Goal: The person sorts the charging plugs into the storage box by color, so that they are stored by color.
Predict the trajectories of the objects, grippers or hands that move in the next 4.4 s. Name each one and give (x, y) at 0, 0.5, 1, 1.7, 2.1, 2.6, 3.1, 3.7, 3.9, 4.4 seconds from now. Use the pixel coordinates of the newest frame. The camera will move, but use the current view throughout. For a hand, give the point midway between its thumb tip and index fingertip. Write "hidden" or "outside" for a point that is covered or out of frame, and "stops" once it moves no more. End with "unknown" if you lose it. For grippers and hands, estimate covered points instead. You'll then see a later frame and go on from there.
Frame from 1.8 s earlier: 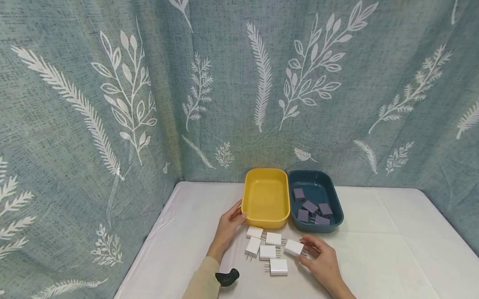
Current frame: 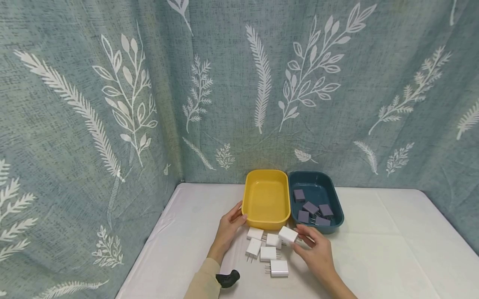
white charging plug: (288, 236) (286, 229) (286, 225) (282, 220) (278, 215) (279, 208) (276, 205) (270, 213) stops
right hand: (283, 232) (281, 226) (280, 222) (275, 217) (273, 213) (273, 207) (270, 205) (271, 206) (271, 208) (271, 214)

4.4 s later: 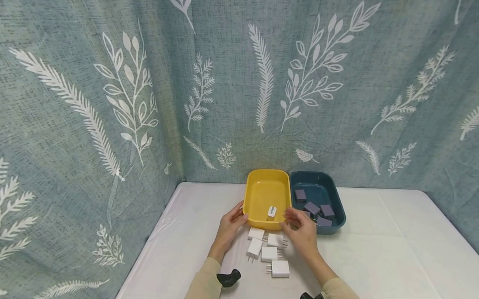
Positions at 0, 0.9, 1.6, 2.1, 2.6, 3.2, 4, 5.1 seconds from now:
white charging plug: (275, 240) (275, 240) (275, 240) (275, 240) (275, 240) (276, 240) (276, 238) (277, 230)
right hand: (272, 214) (269, 225) (268, 233) (270, 234) (270, 235) (269, 235) (270, 234) (272, 226)

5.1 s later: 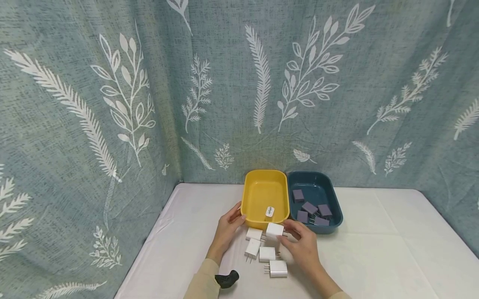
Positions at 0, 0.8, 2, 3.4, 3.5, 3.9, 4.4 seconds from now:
white charging plug: (275, 230) (277, 213) (271, 214) stops
right hand: (270, 227) (272, 210) (276, 206) (270, 221) (269, 223) (265, 229) (260, 240)

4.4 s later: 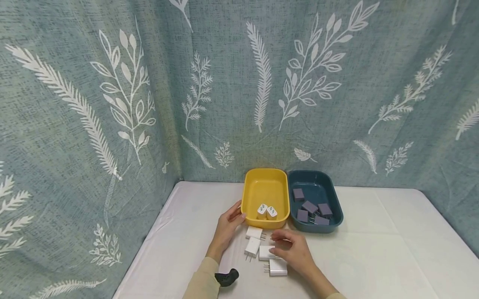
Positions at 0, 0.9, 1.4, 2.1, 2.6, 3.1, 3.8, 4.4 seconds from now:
white charging plug: (266, 252) (267, 252) (267, 253) (268, 251) (268, 245) (268, 233) (269, 211) (270, 216)
right hand: (260, 239) (260, 243) (260, 243) (262, 243) (262, 237) (264, 226) (266, 206) (271, 205)

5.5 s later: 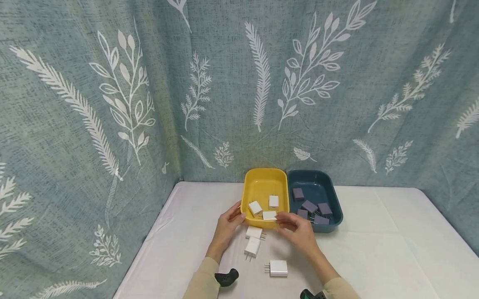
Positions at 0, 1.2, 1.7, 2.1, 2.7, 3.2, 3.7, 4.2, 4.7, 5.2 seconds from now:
white charging plug: (278, 268) (278, 268) (278, 268) (278, 268) (279, 268) (279, 267) (277, 260) (275, 245) (276, 226) (276, 215)
right hand: (265, 220) (267, 238) (269, 248) (269, 252) (270, 256) (271, 258) (271, 250) (269, 237) (272, 221) (273, 211)

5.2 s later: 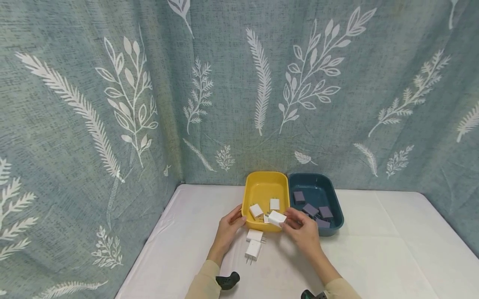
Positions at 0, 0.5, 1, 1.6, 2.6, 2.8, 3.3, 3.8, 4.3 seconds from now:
white charging plug: (277, 218) (278, 205) (278, 215) stops
right hand: (273, 215) (274, 203) (278, 206) (274, 211) (261, 227) (256, 233) (250, 242) (248, 245) (247, 245)

